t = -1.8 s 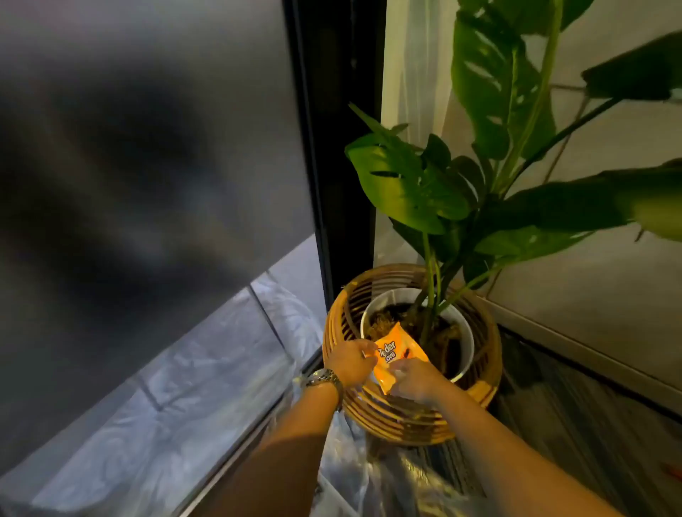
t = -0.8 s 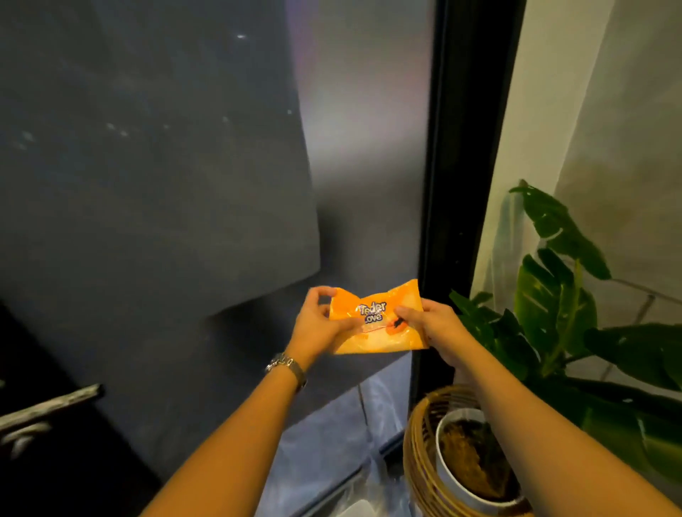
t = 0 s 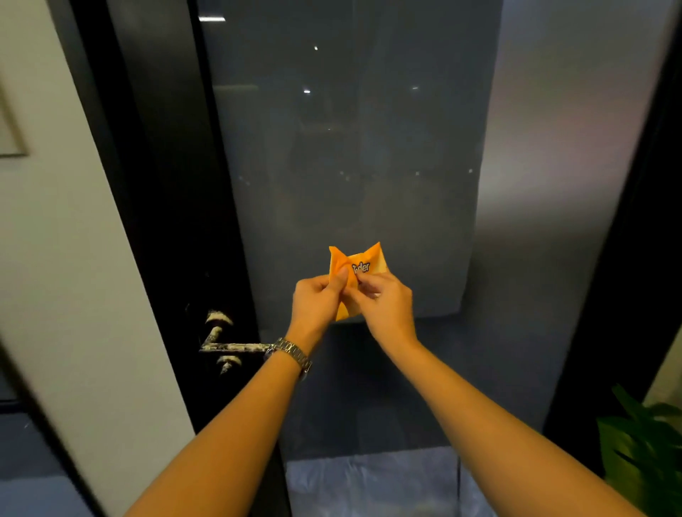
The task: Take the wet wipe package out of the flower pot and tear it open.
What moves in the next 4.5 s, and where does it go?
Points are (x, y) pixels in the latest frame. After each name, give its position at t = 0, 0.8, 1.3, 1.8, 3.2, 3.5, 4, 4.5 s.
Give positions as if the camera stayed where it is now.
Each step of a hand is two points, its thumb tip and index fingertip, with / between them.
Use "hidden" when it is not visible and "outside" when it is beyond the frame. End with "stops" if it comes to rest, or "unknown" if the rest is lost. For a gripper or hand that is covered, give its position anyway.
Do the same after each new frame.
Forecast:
orange wet wipe package: (357, 273) (336, 298) (354, 314) (358, 323) (367, 327) (369, 327) (371, 332) (369, 334)
left hand: (346, 267)/(349, 297) (307, 288)/(305, 291) (351, 307)/(352, 300) (349, 309)/(341, 315) (356, 305)/(355, 304) (347, 305)/(350, 309) (353, 304)/(350, 312) (359, 307)/(355, 316)
right hand: (347, 277)/(348, 274) (377, 278)/(371, 283) (377, 281)/(370, 286) (362, 286)/(362, 286) (379, 290)/(364, 306) (380, 291)/(368, 304) (385, 294)/(373, 306) (369, 295)/(367, 302)

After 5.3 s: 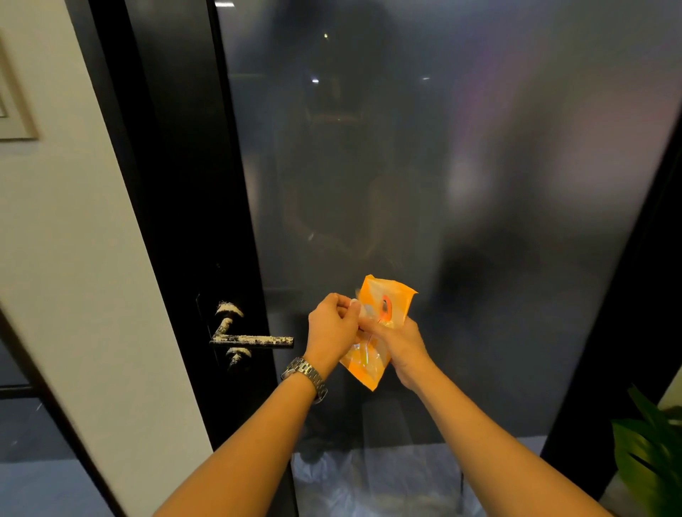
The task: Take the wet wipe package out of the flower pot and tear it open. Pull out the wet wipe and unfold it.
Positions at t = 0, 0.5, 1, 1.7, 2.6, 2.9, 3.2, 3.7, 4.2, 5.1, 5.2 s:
orange wet wipe package: (378, 328) (383, 331) (383, 335) (389, 337) (383, 345) (384, 355) (406, 367) (452, 431) (524, 503) outside outside
white wet wipe: (363, 311) (367, 308) (354, 297) (331, 380) (323, 378) (319, 391) (340, 413) (377, 450) (463, 509) outside outside
left hand: (354, 298)/(354, 303) (356, 295)/(359, 298) (316, 260)/(322, 262) (382, 327)/(367, 314) (369, 334)/(372, 329) (374, 342)/(372, 344) (392, 364)/(376, 367) (440, 430)/(426, 423) (500, 480)/(478, 458) outside (499, 511)/(492, 505)
right hand: (358, 310)/(369, 303) (381, 300)/(381, 317) (382, 310)/(386, 320) (375, 316)/(382, 307) (394, 308)/(387, 317) (375, 329)/(380, 331) (392, 361)/(403, 350) (468, 409)/(469, 413) outside/(571, 516) outside outside

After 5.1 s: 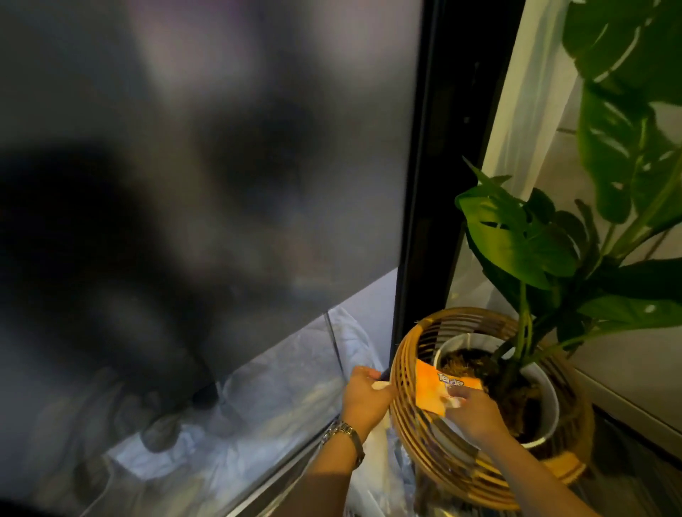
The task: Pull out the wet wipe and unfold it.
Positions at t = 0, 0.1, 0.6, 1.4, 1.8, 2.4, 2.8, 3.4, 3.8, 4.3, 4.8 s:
orange wet wipe package: (439, 390) (469, 391) hidden hidden hidden hidden hidden hidden hidden hidden hidden
white wet wipe: (373, 448) (363, 432) (67, 200) hidden hidden hidden hidden hidden hidden hidden hidden
left hand: (394, 385)/(381, 376) (372, 367)/(363, 365) (36, 114)/(42, 98) unknown
right hand: (445, 409)/(447, 394) (423, 385)/(420, 386) (78, 171)/(102, 177) unknown

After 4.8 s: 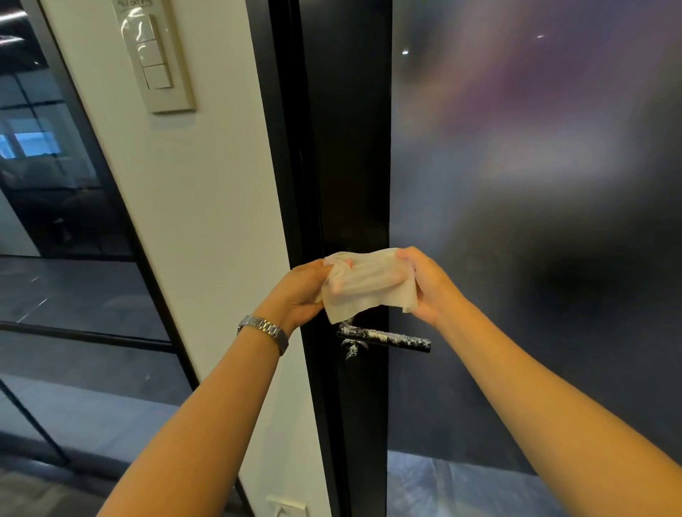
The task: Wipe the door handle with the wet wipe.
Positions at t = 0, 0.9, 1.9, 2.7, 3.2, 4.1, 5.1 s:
white wet wipe: (369, 282) (390, 350) (396, 351) (388, 355) (373, 344) (355, 339) (364, 339)
left hand: (351, 263)/(357, 258) (352, 236)/(368, 201) (379, 252)/(375, 209) (378, 254)/(375, 210) (372, 254)/(377, 211) (371, 258)/(377, 214) (365, 260)/(376, 215)
right hand: (391, 252)/(376, 256) (394, 330)/(377, 330) (404, 344)/(401, 350) (391, 341)/(382, 338) (353, 344)/(347, 331) (341, 327)/(338, 318) (346, 359)/(334, 326)

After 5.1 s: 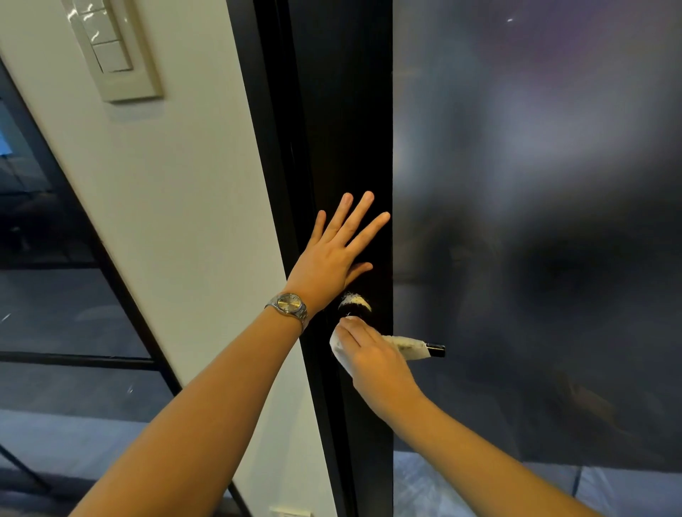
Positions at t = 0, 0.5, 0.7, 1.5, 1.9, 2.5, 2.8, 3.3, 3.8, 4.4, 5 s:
white wet wipe: (371, 345) (402, 365) (395, 382) (437, 383) (410, 371) (410, 300) (382, 291) (360, 323) (345, 357) (344, 340) (366, 312)
left hand: (368, 260)/(379, 211) (368, 261)/(379, 211) (369, 262)/(380, 211) (365, 264)/(380, 211) (366, 264)/(382, 212) (394, 255)/(393, 259) (368, 276)/(353, 262) (372, 327)/(372, 326) (348, 320)/(354, 314) (347, 297)/(352, 290) (357, 302)/(368, 298)
right hand: (353, 369)/(338, 334) (396, 338)/(391, 343) (376, 344)/(380, 353) (401, 340)/(422, 362) (383, 342)/(395, 360) (413, 266)/(395, 271) (410, 259)/(388, 281) (383, 348)/(397, 340) (389, 350)/(396, 350) (391, 350)/(404, 355) (387, 349)/(404, 355)

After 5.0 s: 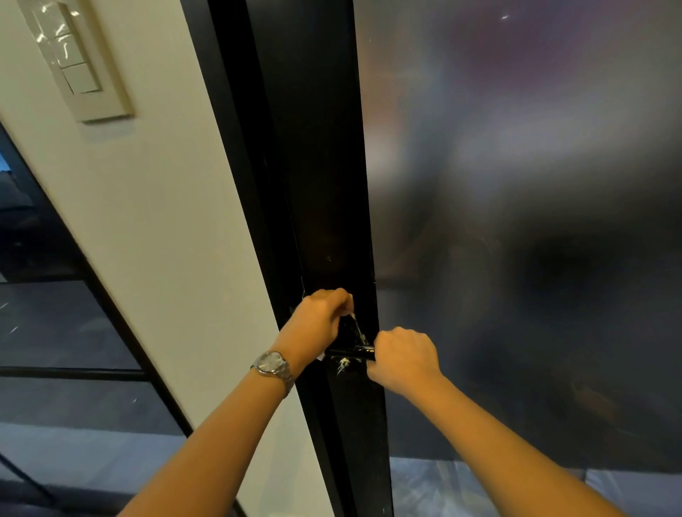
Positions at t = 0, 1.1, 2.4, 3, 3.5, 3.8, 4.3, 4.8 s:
white wet wipe: (348, 319) (355, 309) (327, 299) (362, 315) (365, 316) (361, 312) (341, 350) (336, 308)
left hand: (339, 309)/(350, 305) (352, 318)/(362, 308) (325, 305)/(328, 310) (357, 309)/(358, 298) (363, 309)/(359, 300) (356, 302)/(352, 301) (324, 338)/(329, 336) (334, 304)/(326, 301)
right hand: (371, 356)/(386, 362) (372, 353)/(382, 356) (370, 353)/(380, 352) stops

